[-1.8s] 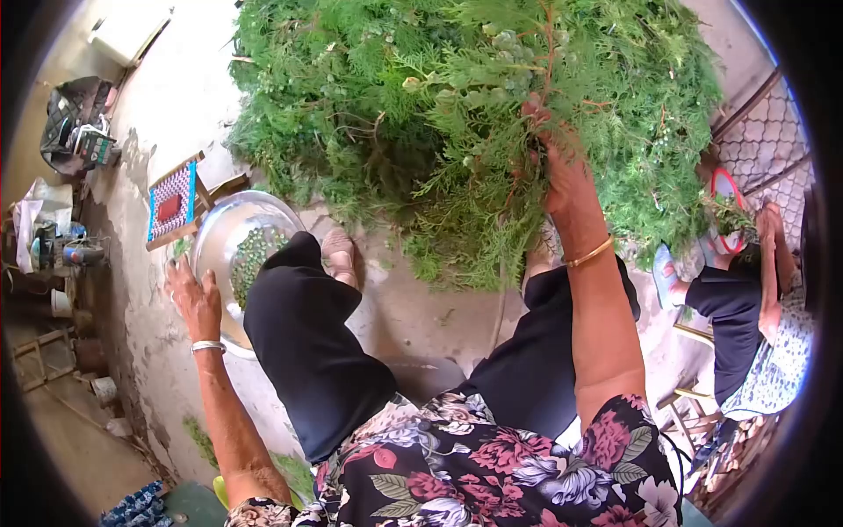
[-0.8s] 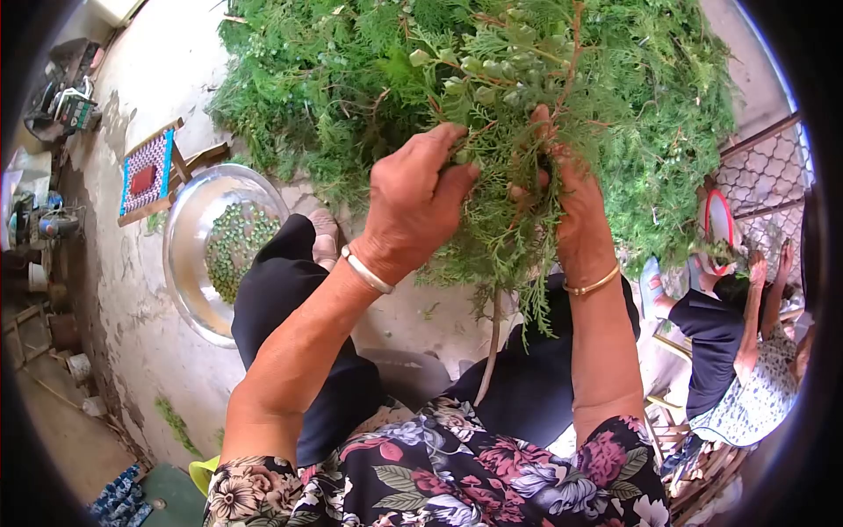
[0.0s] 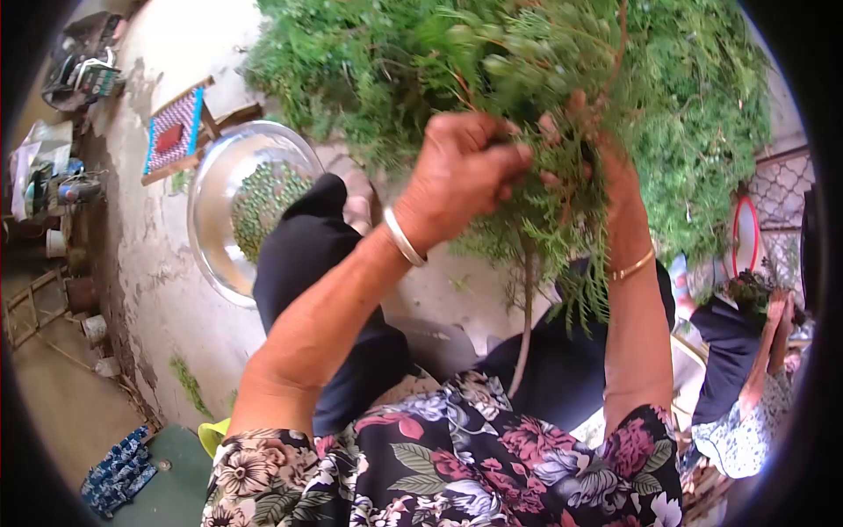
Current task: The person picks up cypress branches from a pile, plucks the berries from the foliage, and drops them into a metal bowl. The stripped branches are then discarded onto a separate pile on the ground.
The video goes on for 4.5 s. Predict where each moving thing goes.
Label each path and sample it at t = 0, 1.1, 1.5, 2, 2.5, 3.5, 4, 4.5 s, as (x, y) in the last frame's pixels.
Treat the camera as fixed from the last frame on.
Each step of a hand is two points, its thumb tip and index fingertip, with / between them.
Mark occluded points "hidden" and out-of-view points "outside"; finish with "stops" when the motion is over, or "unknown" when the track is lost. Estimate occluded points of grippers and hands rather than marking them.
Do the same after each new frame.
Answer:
cypress branch with berries: (553, 119) (534, 93) (546, 106) (537, 144) (540, 142) (545, 77) (580, 96) (560, 96)
left hand: (527, 155)/(524, 158) (183, 370)/(178, 304) (613, 500)/(649, 480) outside outside/(685, 523) (489, 93)/(491, 85) (533, 245)/(552, 222) (495, 112)/(483, 93)
right hand: (591, 100)/(563, 106) (593, 106)/(580, 103) (602, 118)/(584, 97) (590, 112)/(577, 97) (582, 121)/(568, 108) (541, 98)/(527, 99) (593, 91)/(571, 114) (558, 104)/(543, 138)

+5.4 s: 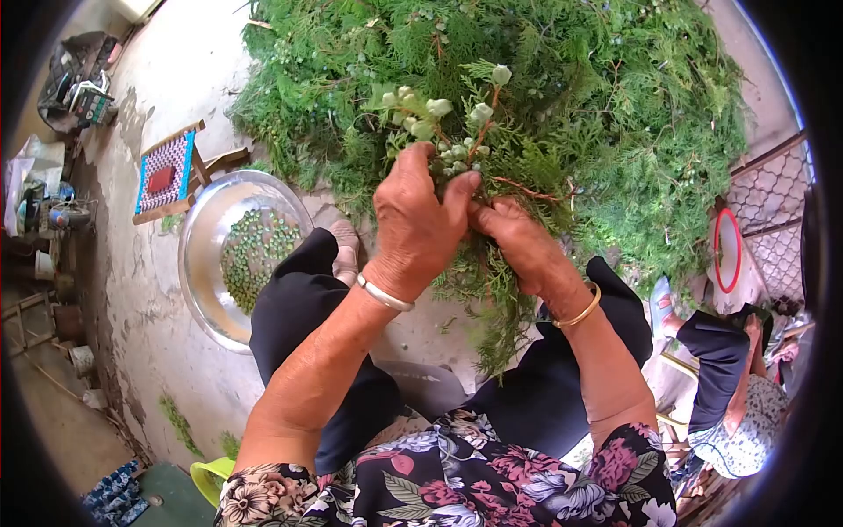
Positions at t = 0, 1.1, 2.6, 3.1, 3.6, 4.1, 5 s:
cypress branch with berries: (481, 184) (517, 190) (544, 165) (532, 162) (546, 166) (534, 171) (540, 173)
handful of green cypress berries: hidden (391, 158) (468, 214) (466, 230) (430, 197) (453, 187) (465, 215)
left hand: (460, 174)/(433, 152) (390, 140)/(409, 139) (463, 176)/(484, 186) (484, 191)/(488, 200) (436, 171)/(444, 165) (420, 159)/(454, 159) (459, 179)/(472, 185)
right hand: (472, 212)/(457, 205) (515, 201)/(499, 225) (510, 189)/(502, 171) (498, 201)/(490, 181) (513, 188)/(507, 173) (477, 218)/(481, 184) (502, 198)/(501, 182)

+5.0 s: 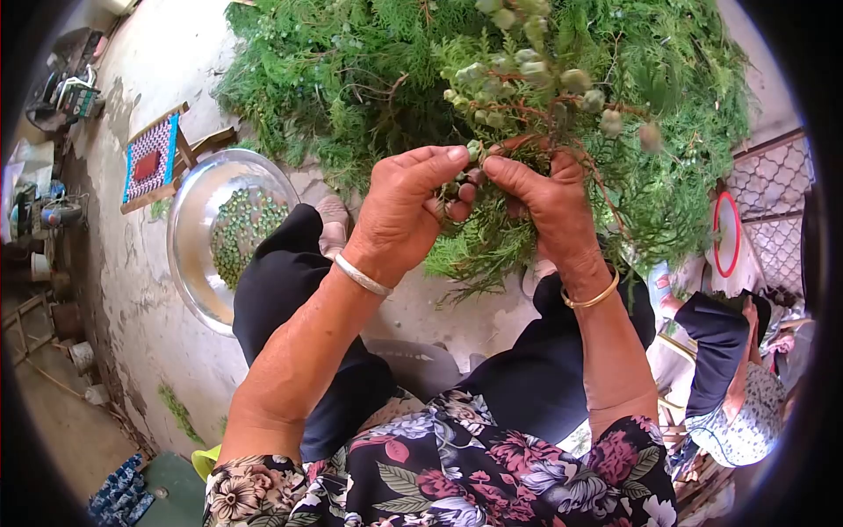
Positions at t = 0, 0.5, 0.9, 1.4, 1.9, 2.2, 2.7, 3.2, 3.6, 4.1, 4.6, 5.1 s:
cypress branch with berries: (537, 138) (560, 135) (522, 146) (504, 142) (497, 138) (545, 142) (535, 134) (513, 142) (564, 138) (591, 140) (555, 130) (503, 143)
handful of green cypress berries: (454, 184) (450, 199) (465, 202) (444, 163) (448, 168) (453, 186) (464, 208) (456, 193) (355, 182) hidden hidden hidden
left hand: (447, 145)/(461, 152) (470, 171)/(470, 172) (475, 167)/(481, 171) (430, 140)/(444, 132) (430, 139)/(444, 133) (446, 152)/(466, 156) (473, 164)/(483, 181) (457, 154)/(469, 167) (360, 146)/(372, 140) (187, 237)/(160, 218) (486, 136)/(485, 127) (451, 137)/(453, 137)
right hand: (495, 166)/(494, 149) (525, 148)/(532, 133) (496, 183)/(494, 154) (474, 182)/(478, 164) (482, 169)/(482, 153) (516, 157)/(511, 147) (501, 163)/(503, 140) (481, 195)/(484, 158) (583, 105)/(553, 152) (626, 118)/(596, 175) (546, 132)/(536, 176) (498, 143)/(483, 173)

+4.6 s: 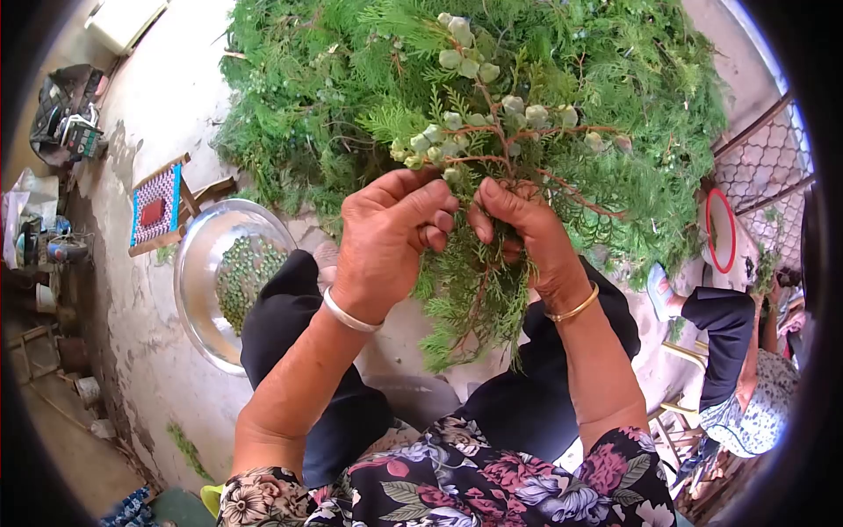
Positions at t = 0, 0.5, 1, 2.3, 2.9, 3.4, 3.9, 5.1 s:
cypress branch with berries: (498, 171) (460, 187) (458, 183) (482, 168) (483, 180) (461, 191) (481, 186) (467, 196)
left hand: (439, 186)/(441, 176) (413, 187)/(416, 187) (439, 213)/(442, 219) (403, 193)/(426, 183) (437, 222)/(428, 159) (441, 224)/(438, 187) (438, 220)/(410, 196) (427, 224)/(419, 205)
right hand: (488, 175)/(485, 214) (454, 188)/(446, 216) (457, 183)/(446, 204) (481, 173)/(476, 176) (459, 215)/(456, 207) (445, 237)/(450, 225) (454, 209)/(455, 201) (459, 203)/(452, 214)

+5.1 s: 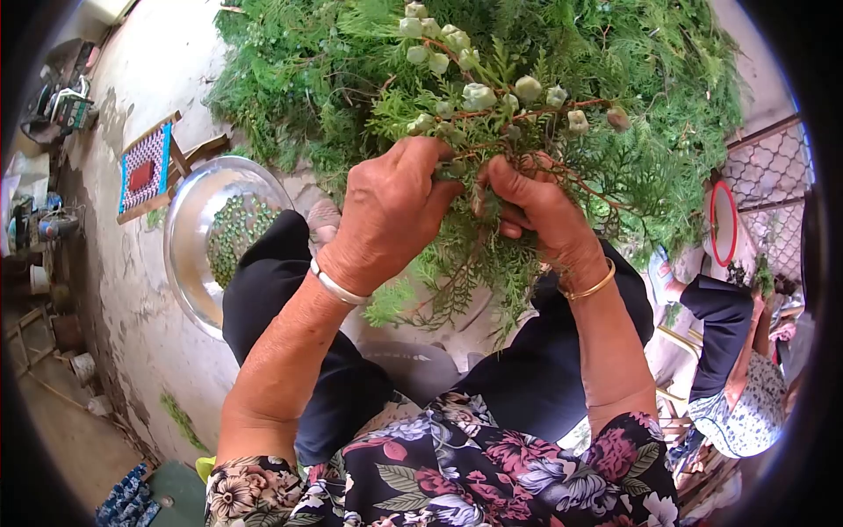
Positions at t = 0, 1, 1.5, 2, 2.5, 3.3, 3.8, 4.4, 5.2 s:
cypress branch with berries: (498, 152) (516, 139) (493, 156) (509, 160) (499, 158) (485, 169) (494, 168) (517, 163) (509, 156)
handful of green cypress berries: hidden (427, 200) (443, 201) (458, 201) hidden hidden hidden (411, 214) (436, 209)
left hand: (447, 181)/(441, 158) (435, 161)/(451, 158) (462, 168)/(456, 184) (461, 165)/(461, 185) (393, 140)/(409, 154) (461, 216)/(447, 209) (443, 174)/(444, 174) (424, 187)/(448, 181) (467, 209)/(457, 197)
right hand: (490, 159)/(478, 171) (514, 139)/(496, 168) (462, 192)/(464, 183) (483, 195)/(478, 189) (491, 184)/(479, 185) (472, 192)/(473, 203) (484, 179)/(482, 188) (515, 154)/(500, 163) (483, 158)/(484, 180)

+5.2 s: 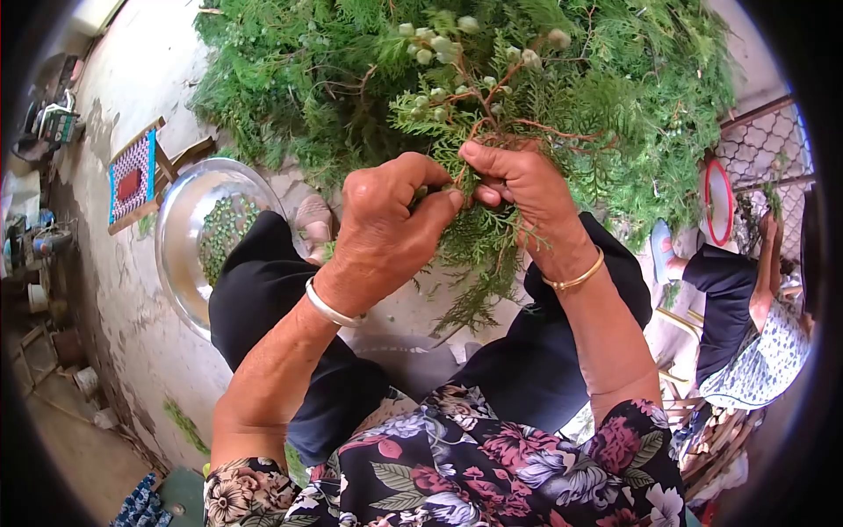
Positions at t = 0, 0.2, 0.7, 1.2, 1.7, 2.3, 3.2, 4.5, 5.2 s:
cypress branch with berries: (494, 138) (514, 121) (512, 125) (508, 130) (521, 127) (514, 130) (524, 124) (536, 117) (553, 159)
handful of green cypress berries: (419, 198) (403, 208) hidden hidden hidden hidden (408, 220) hidden (200, 289)
left hand: (452, 196)/(441, 184) (444, 204)/(434, 200) (442, 182)/(432, 163) (459, 196)/(448, 182) (433, 207)/(436, 209) (457, 195)/(440, 187) (419, 194)/(430, 205) (446, 276)/(448, 279) (226, 297)/(205, 268)
right hand: (467, 142)/(468, 165) (496, 118)/(502, 145) (505, 107)/(515, 146) (493, 122)/(507, 157) (516, 115)/(521, 140) (502, 120)/(514, 149) (514, 107)/(513, 134) (541, 97)/(537, 109) (561, 181)/(547, 172)

